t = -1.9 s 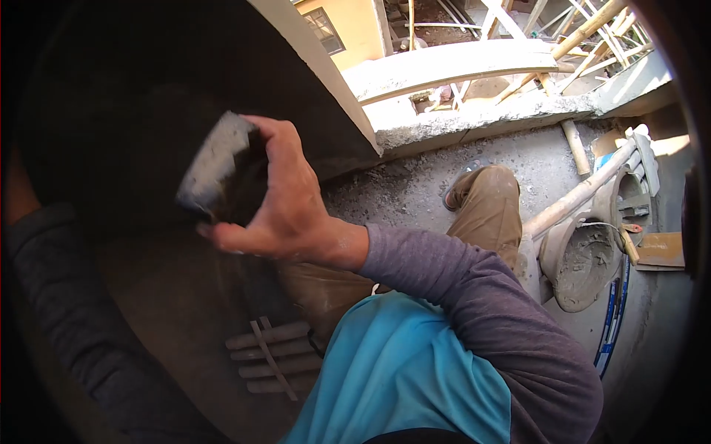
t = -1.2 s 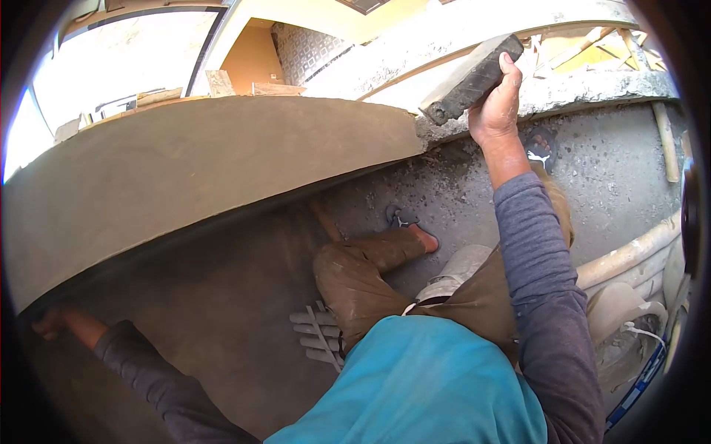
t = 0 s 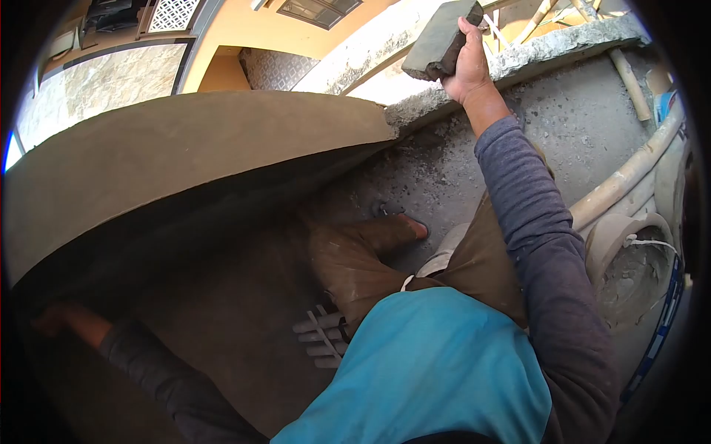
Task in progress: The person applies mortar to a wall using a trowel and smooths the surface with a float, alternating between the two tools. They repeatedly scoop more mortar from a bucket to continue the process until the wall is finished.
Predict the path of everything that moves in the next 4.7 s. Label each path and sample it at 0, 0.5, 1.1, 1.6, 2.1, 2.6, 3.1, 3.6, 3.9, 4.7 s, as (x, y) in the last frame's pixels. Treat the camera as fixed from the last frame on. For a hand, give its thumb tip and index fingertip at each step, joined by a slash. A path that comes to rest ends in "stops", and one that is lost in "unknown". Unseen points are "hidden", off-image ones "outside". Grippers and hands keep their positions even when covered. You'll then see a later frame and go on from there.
gray rectangular sponge float: (442, 40) (473, 128) (667, 290) (581, 309) (397, 239) (362, 223) (370, 210) (365, 210) stops
wooden-handled steel trowel: hidden hidden hidden hidden hidden hidden (648, 353) (641, 308) (646, 300) (639, 307)
left hand: (36, 305)/(30, 310) (49, 258)/(50, 271) (162, 228)/(159, 221) (488, 350)/(517, 305) (359, 287)/(382, 245) (334, 256)/(349, 241) (338, 239)/(353, 222) (338, 241)/(351, 224) (334, 239)/(350, 224) (331, 242)/(346, 227)
right hand: (462, 17)/(441, 15) (535, 121)/(466, 74) unknown

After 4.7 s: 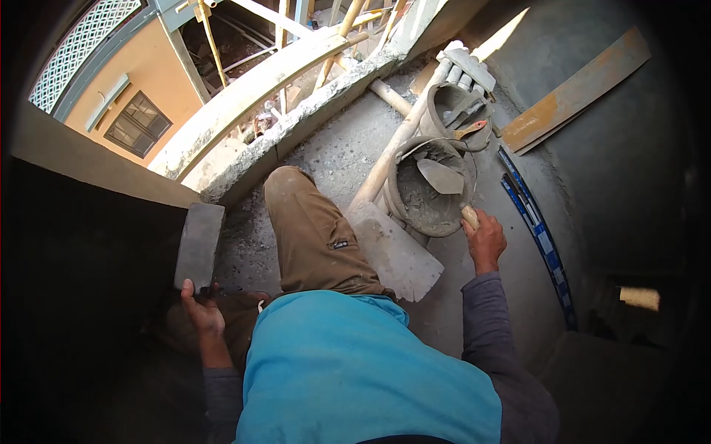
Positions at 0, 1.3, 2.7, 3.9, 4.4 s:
gray rectangular sponge float: (199, 248) (202, 251) (189, 322) stops
wooden-handled steel trowel: (457, 192) (472, 198) (241, 187) (223, 196) (208, 181)
left hand: (183, 280)/(191, 269) (186, 284)/(193, 273) (189, 357)/(187, 346) stops
right hand: (465, 221)/(477, 209) (468, 219)/(484, 213) (250, 198)/(246, 182) (236, 208)/(237, 195) (226, 195)/(229, 179)

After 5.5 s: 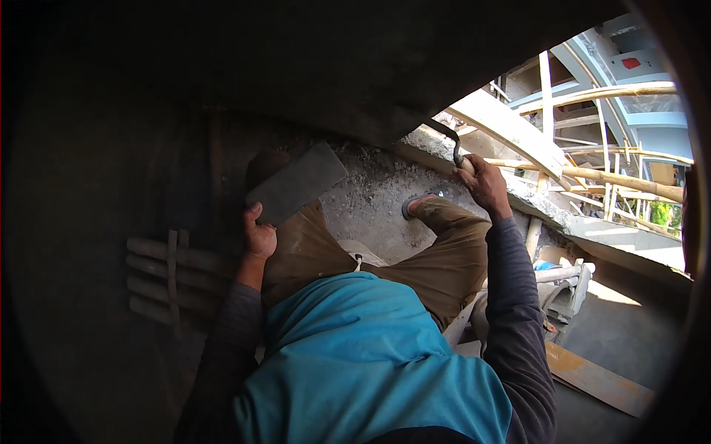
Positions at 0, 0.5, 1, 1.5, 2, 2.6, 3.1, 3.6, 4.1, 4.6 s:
gray rectangular sponge float: (295, 184) (296, 184) (296, 183) (296, 182) (296, 182) (295, 183) (293, 181) (299, 178) (298, 168) (296, 173)
wooden-handled steel trowel: (451, 138) (447, 158) (455, 144) (441, 157) (450, 139) (480, 131) (498, 140) (495, 148) (466, 167) (465, 147)
left hand: (252, 203)/(259, 191) (254, 202)/(260, 190) (253, 202)/(260, 190) (253, 201)/(259, 188) (254, 202)/(260, 190) (251, 199)/(260, 188) (255, 196)/(263, 184) (265, 193)/(269, 179) (265, 183)/(271, 170) (261, 187)/(268, 175)
right hand: (456, 168)/(464, 160) (455, 181)/(461, 170) (464, 174)/(473, 165) (447, 179)/(454, 168) (450, 170)/(457, 159) (478, 169)/(485, 158) (497, 178)/(504, 162) (491, 185)/(498, 172) (473, 195)/(480, 186) (477, 174)/(482, 166)

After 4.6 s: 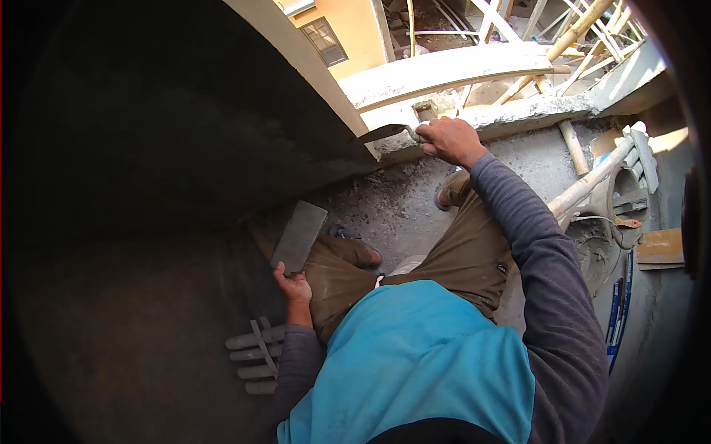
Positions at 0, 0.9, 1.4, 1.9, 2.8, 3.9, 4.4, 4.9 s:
wooden-handled steel trowel: (398, 131) (382, 184) (383, 184) (388, 178) (373, 177) (400, 179) (426, 161) (393, 186)
right hand: (426, 143)/(426, 132) (397, 180)/(387, 193) (399, 180)/(384, 193) (399, 174)/(387, 187) (390, 174)/(377, 188) (401, 179)/(398, 189) (417, 174)/(417, 178) (395, 202)/(400, 190)

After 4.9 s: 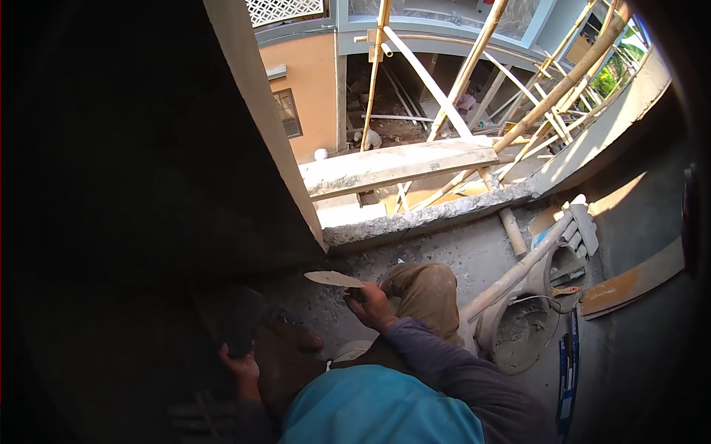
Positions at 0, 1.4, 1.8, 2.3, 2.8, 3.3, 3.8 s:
wooden-handled steel trowel: (344, 283) (317, 292) (317, 290) (360, 251) (357, 233) (343, 237) (338, 228)
right hand: (345, 297)/(350, 286) (330, 311)/(332, 298) (333, 308)/(334, 298) (376, 267)/(381, 258) (376, 247)/(381, 238) (362, 252)/(368, 245) (353, 249)/(359, 241)

